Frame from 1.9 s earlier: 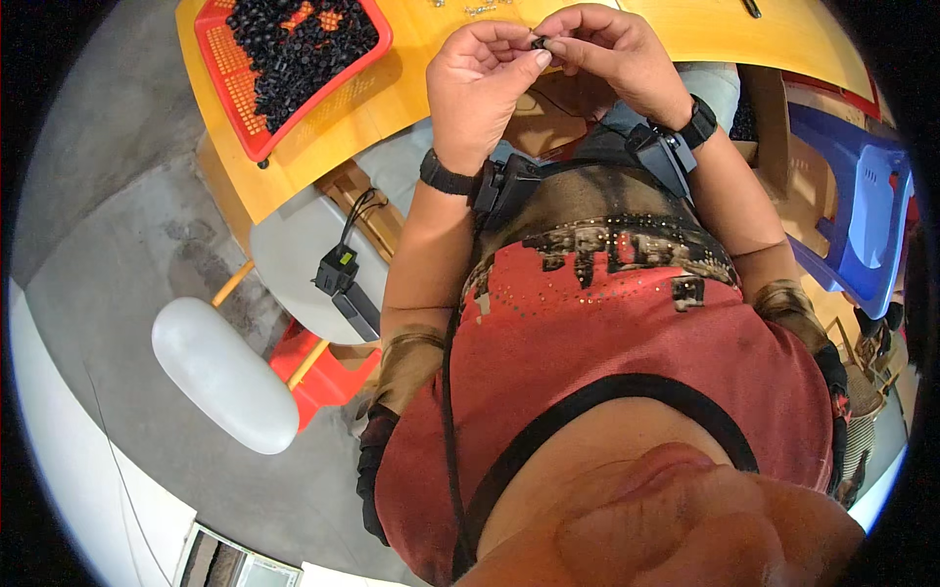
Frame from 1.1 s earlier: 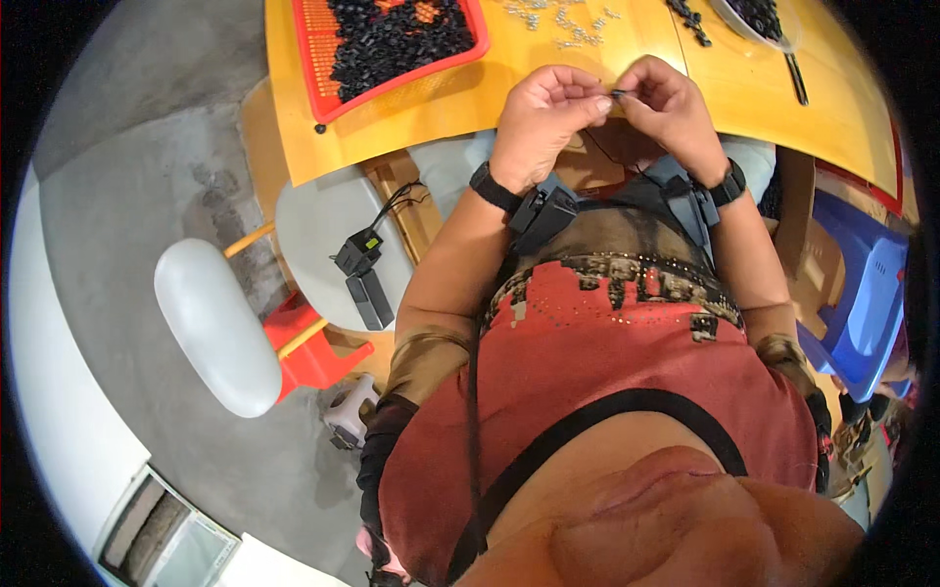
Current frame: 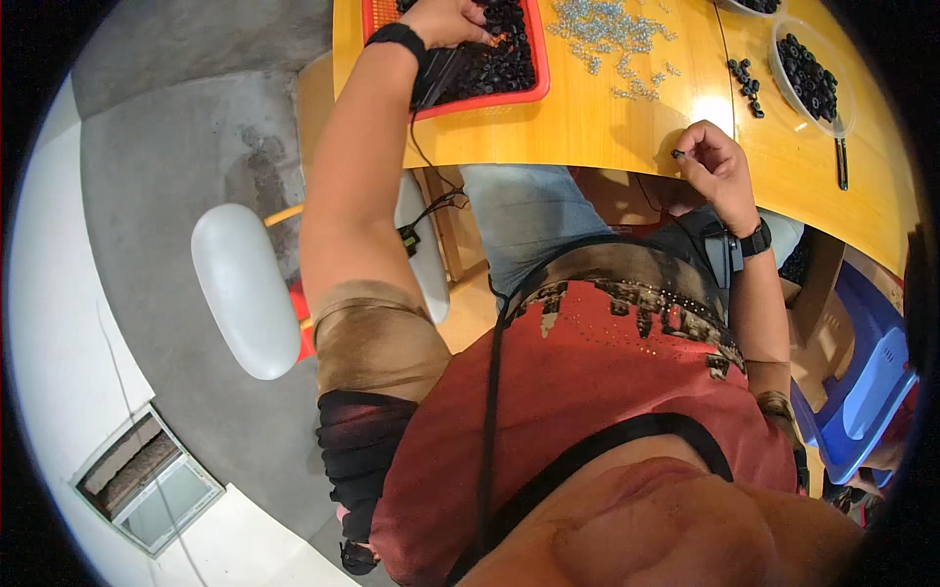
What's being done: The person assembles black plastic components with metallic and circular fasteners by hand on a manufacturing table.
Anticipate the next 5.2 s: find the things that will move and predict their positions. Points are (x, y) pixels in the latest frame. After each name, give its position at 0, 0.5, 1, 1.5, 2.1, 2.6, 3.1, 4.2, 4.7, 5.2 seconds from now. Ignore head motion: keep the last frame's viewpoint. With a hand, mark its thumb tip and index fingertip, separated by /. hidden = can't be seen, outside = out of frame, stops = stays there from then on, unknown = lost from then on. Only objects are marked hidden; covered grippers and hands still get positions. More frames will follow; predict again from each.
round black plastic cap: hidden hidden hidden hidden hidden hidden (533, 132) (645, 130) (651, 139) (655, 140)
left hand: (477, 41)/(468, 35) (493, 11)/(472, 10) (488, 20)/(470, 21) (452, 24)/(458, 21) (422, 38)/(432, 25) (408, 29)/(415, 23) (514, 134)/(537, 114) (630, 131)/(640, 111) (636, 133)/(651, 121) (637, 142)/(649, 118)

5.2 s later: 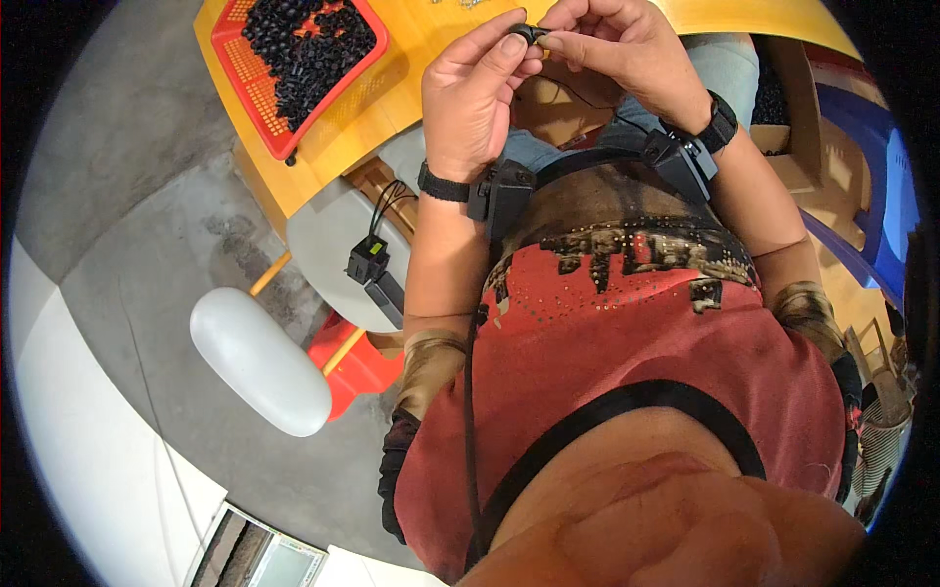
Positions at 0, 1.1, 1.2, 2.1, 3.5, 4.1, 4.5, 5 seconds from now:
small black plastic insert: (539, 32) (543, 40) (546, 38) hidden outside outside hidden hidden
round black plastic cap: (521, 34) (525, 39) (528, 38) (483, 33) (478, 45) stops
left hand: (500, 46)/(503, 16) (517, 48)/(513, 19) (521, 46)/(517, 22) (459, 35)/(470, 18) (460, 48)/(472, 25) stops
right hand: (545, 41)/(543, 30) (549, 49)/(546, 37) (551, 49)/(551, 39) outside (536, 13)/outside outside (522, 7)/outside (524, 2)/outside

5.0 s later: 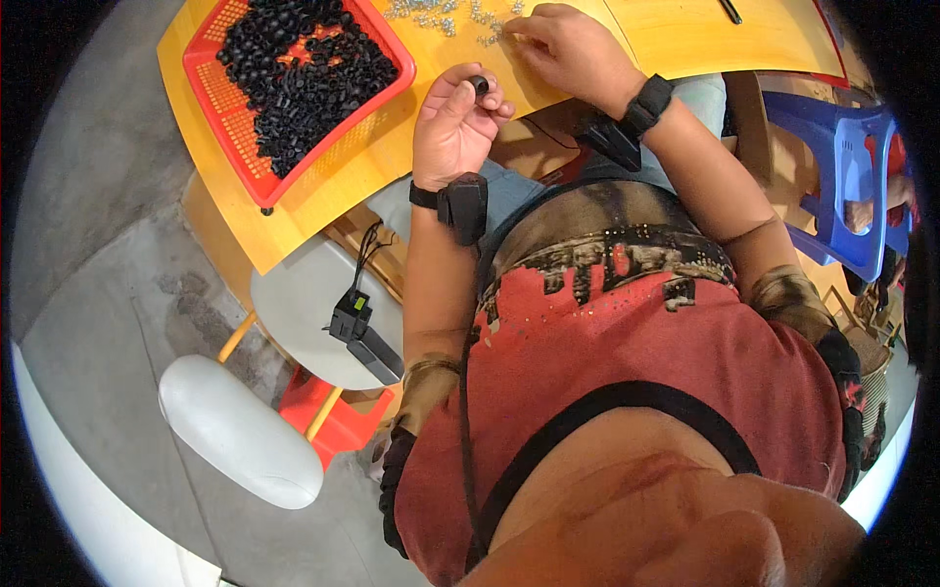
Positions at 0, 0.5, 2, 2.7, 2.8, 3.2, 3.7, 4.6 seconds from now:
right hand: (513, 45)/(515, 38) (522, 21)/(529, 17) (510, 37)/(514, 31) (502, 29)/(515, 27) (503, 28)/(518, 28) (501, 27)/(507, 20) (493, 29)/(491, 35) (479, 47)/(484, 41)

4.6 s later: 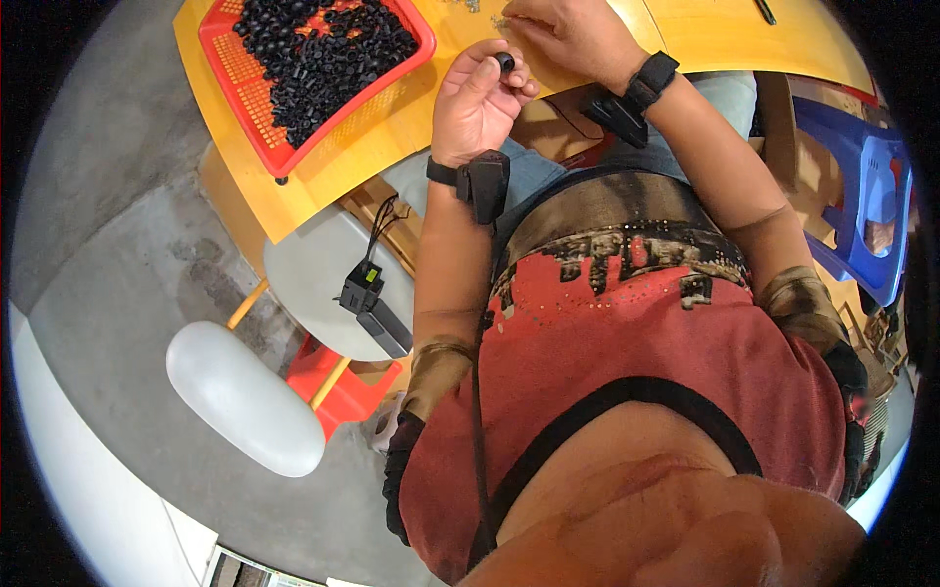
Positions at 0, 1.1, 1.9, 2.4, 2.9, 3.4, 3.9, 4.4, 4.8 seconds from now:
round black plastic cap: (504, 63) hidden (512, 68) (512, 74) stops
right hand: (512, 25)/(517, 19) (497, 10)/(500, 7) (507, 14)/(498, 1) (525, 36)/outside (520, 7)/outside outside outside outside outside

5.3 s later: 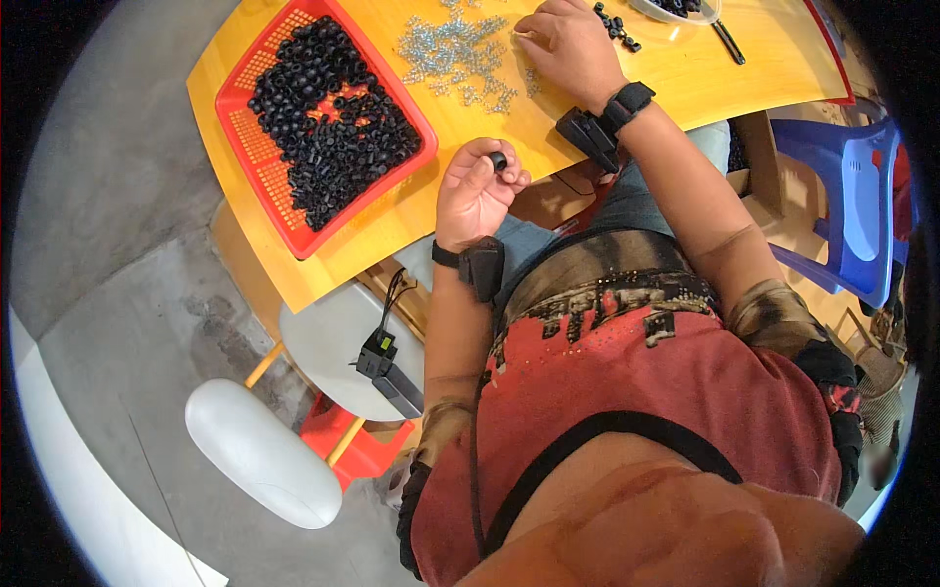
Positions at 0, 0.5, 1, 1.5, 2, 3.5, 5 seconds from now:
small black plastic insert: (573, 80) (573, 80) (573, 80) (573, 80) hidden hidden (540, 74)
round black plastic cap: (498, 161) (497, 162) (496, 163) (497, 161) (483, 144) (506, 138) (476, 137)
small silver metal spring: hidden hidden hidden (537, 36) (510, 121) hidden (479, 137)
right hand: (520, 38)/(523, 31) (546, 36)/(548, 34) (536, 38)/(541, 35) (542, 39)/(547, 40) (516, 122)/(514, 117) (525, 150)/(513, 132) (537, 76)/(541, 73)

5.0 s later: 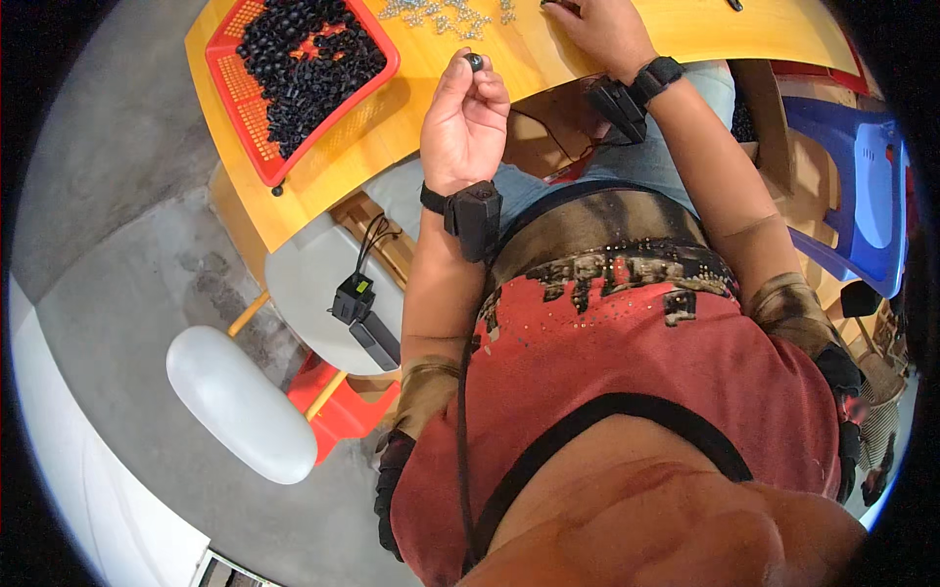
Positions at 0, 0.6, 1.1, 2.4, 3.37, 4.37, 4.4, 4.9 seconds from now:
small black plastic insert: (549, 3) (540, 43) (518, 58) (542, 48) (547, 58) (555, 67) (553, 67) (543, 61)
round black plastic cap: (473, 62) (499, 52) (502, 47) (525, 48) (533, 55) (541, 61) (539, 61) (527, 57)
small silver metal spring: (476, 62) (503, 53) (506, 49) (533, 49) hidden hidden hidden hidden
left hand: (452, 66)/(460, 53) (476, 53)/(484, 42) (479, 49)/(486, 36) (498, 54)/(510, 35) (514, 62)/(516, 36) (512, 68)/(516, 45) (511, 68)/(516, 45) (505, 88)/(511, 56)
right hand: (546, 9)/(552, 7) (543, 48)/(542, 41) (527, 68)/(520, 56) (547, 56)/(540, 44) (558, 61)/(550, 50) (563, 71)/(561, 62) (562, 71)/(561, 61) (553, 70)/(546, 60)

